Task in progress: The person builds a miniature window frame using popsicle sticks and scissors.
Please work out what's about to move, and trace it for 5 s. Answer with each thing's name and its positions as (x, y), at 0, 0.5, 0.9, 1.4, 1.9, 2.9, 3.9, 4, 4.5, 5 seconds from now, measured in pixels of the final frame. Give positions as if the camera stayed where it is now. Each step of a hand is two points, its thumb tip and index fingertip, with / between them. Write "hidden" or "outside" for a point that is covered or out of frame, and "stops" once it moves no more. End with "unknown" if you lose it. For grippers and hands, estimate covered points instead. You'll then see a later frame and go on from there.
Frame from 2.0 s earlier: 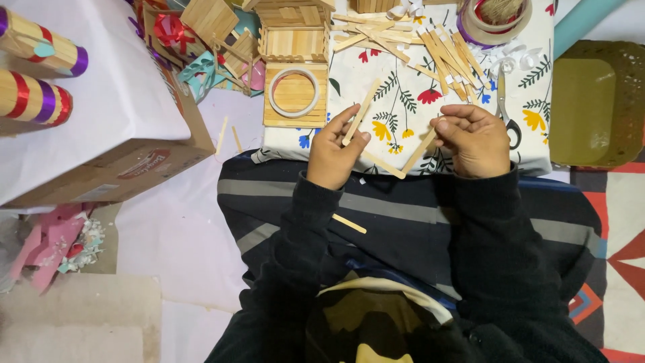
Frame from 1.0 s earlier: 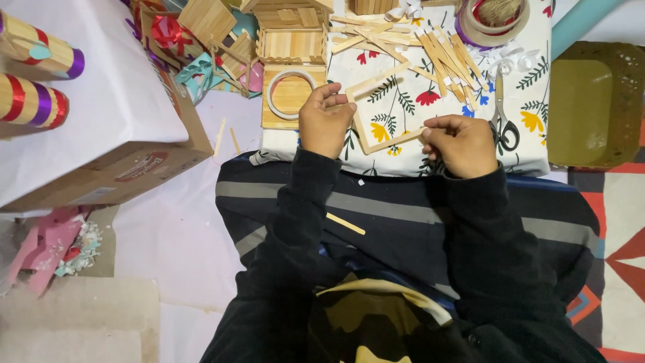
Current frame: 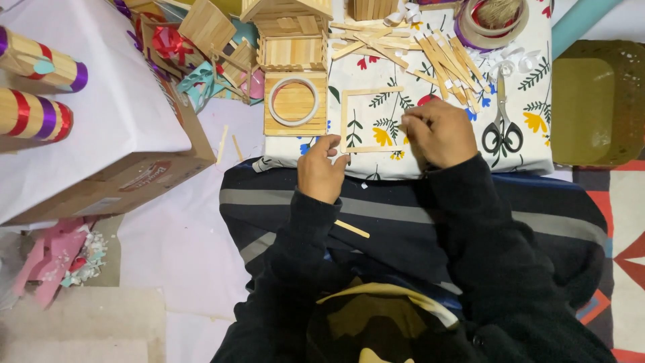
popsicle stick with taped ends: hidden hidden hidden (467, 64) (484, 60) (466, 73) (476, 92) (480, 96) (429, 101) (372, 136)
wooden popsicle stick: hidden hidden hidden (446, 56) (470, 39) (427, 37) stops
left hand: (347, 159)/(337, 139) (338, 150)/(340, 138) (341, 148)/(343, 137) (345, 149)/(340, 135) (347, 148)/(340, 136) (348, 152)/(343, 140) (351, 151)/(348, 139) (359, 150)/(356, 138) (380, 147)/(382, 127) (376, 140)/(373, 138)
right hand: (406, 121)/(405, 114) (461, 89)/(463, 83) (467, 90)/(473, 83) (483, 88)/(484, 87) (498, 85)/(498, 80) (498, 93)/(492, 79) (510, 114)/(503, 107) (513, 119)/(506, 110) (458, 129)/(457, 120) (403, 147)/(399, 141)

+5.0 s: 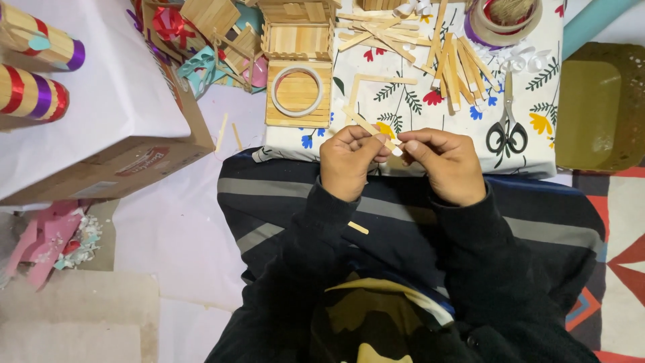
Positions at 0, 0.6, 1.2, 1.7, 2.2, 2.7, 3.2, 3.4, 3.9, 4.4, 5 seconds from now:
popsicle stick with taped ends: (376, 134) (352, 133) (364, 150) (364, 150) (360, 142) (363, 141) (393, 147) (403, 157) (412, 175) (393, 180) (392, 176)
left hand: (380, 139)/(376, 136) (368, 140)/(362, 143) (389, 148)/(377, 144) (390, 150)/(382, 144) (378, 144)/(371, 138) (377, 143)/(370, 137) (396, 156)/(397, 143) (405, 168)/(407, 156) (405, 184)/(414, 184) (400, 173)/(399, 157) (403, 169)/(403, 150)
right hand: (407, 146)/(403, 140) (391, 147)/(387, 139) (395, 146)/(395, 145) (401, 144)/(399, 151) (431, 128)/(425, 132) (421, 129)/(417, 135) (470, 117)/(472, 111) (450, 122)/(448, 106) (436, 154)/(435, 139) (414, 160)/(413, 136) (407, 152)/(409, 145)

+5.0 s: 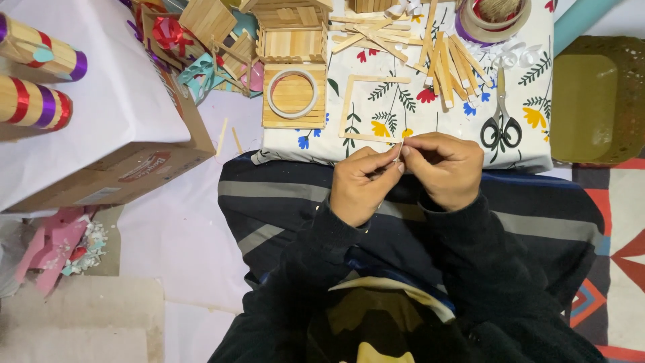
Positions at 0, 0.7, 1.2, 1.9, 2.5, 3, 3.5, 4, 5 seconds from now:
popsicle stick with taped ends: (389, 173) (390, 174) (392, 172) (384, 172) (363, 179) (381, 174) (391, 168) (386, 172) (385, 179)
left hand: (400, 166)/(399, 148) (399, 165)/(393, 142) (406, 169)/(401, 149) (400, 165)/(396, 146) (396, 162)/(394, 151) (393, 163)/(395, 165) (405, 165)/(401, 150) (402, 168)/(398, 155) (387, 164)/(390, 159)
right hand: (404, 149)/(405, 143) (400, 149)/(404, 140) (403, 147)/(408, 155) (410, 146)/(408, 149) (400, 150)/(399, 160) (400, 168)/(395, 160) (410, 151)/(412, 137) (404, 154)/(405, 145) (397, 157)/(394, 143)

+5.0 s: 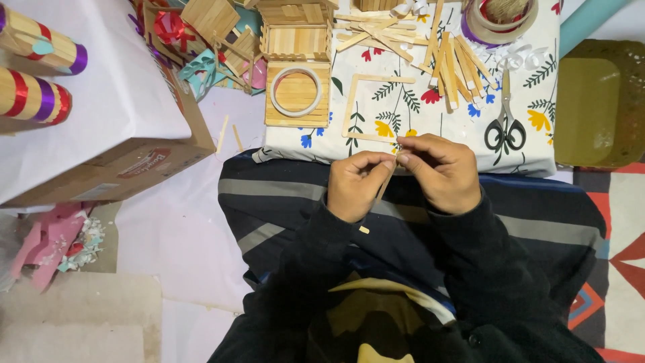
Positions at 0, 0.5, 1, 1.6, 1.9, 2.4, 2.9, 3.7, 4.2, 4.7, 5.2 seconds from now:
popsicle stick with taped ends: (387, 178) (396, 188) (395, 170) (396, 172) (396, 172) (390, 172) (389, 168) (388, 168) (418, 157) (519, 123) (475, 127)
left hand: (389, 164)/(392, 158) (383, 169)/(384, 163) (376, 160)/(377, 155) (377, 161)/(377, 157) (376, 161)/(378, 156) (372, 160)/(374, 156) (379, 158)/(374, 154) (373, 151)/(374, 150) (371, 144)/(373, 146) (458, 78)/(473, 72) (366, 90)/(369, 93)
right hand: (400, 157)/(397, 143) (393, 162)/(389, 158) (391, 162)/(385, 163) (391, 163)/(383, 166) (393, 165)/(384, 168) (391, 164)/(383, 160) (386, 169)/(383, 159) (388, 164)/(383, 157) (415, 147)/(416, 138) (524, 113)/(533, 103) (475, 122)/(490, 119)

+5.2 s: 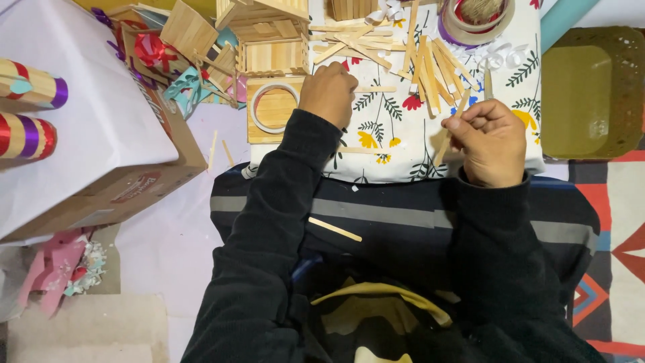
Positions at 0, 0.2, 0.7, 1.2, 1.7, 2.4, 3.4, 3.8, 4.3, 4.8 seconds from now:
popsicle stick frame: (361, 120) (358, 123) (370, 127) (375, 129) (383, 131) (384, 142) (383, 149) stops
popsicle stick with taped ends: (453, 127) (442, 133) (432, 132) (418, 128) (395, 116) (393, 116) (388, 121) stops
left hand: (344, 92)/(348, 95) (346, 96)/(349, 91) (327, 116)/(354, 90) (349, 120)/(356, 103) (367, 119)/(376, 110) (368, 130)/(369, 94) (371, 125)/(374, 107) (369, 120)/(373, 112) (368, 120)/(371, 112) (366, 119)/(366, 113)
right hand: (453, 121)/(468, 118) (442, 125)/(443, 121) (435, 130)/(436, 114) (422, 127)/(418, 119) (400, 115)/(393, 114) (391, 114)/(389, 114) (388, 119)/(385, 119) (385, 121)/(382, 121) (382, 119)/(381, 118) (378, 118)/(377, 119)

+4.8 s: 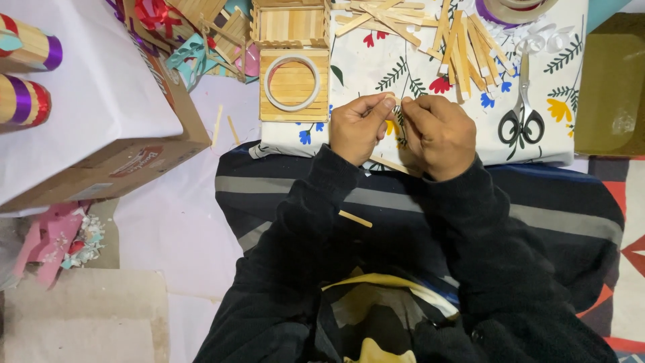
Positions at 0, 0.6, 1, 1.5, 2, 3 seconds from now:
popsicle stick frame: (401, 136) (407, 128) (410, 110) (400, 122) (404, 125) (411, 132)
popsicle stick with taped ends: (409, 103) (415, 97) (405, 77) (395, 94) (399, 95) (412, 104)
left hand: (388, 102)/(388, 95) (380, 94)/(382, 90) (361, 90)/(362, 80) (357, 110)/(374, 92) (361, 111)/(371, 92) (386, 117)/(387, 104)
right hand: (404, 102)/(402, 102) (459, 93)/(469, 63) (449, 92)/(449, 82) (430, 100)/(428, 93) (433, 102)/(431, 90) (442, 96)/(441, 98)

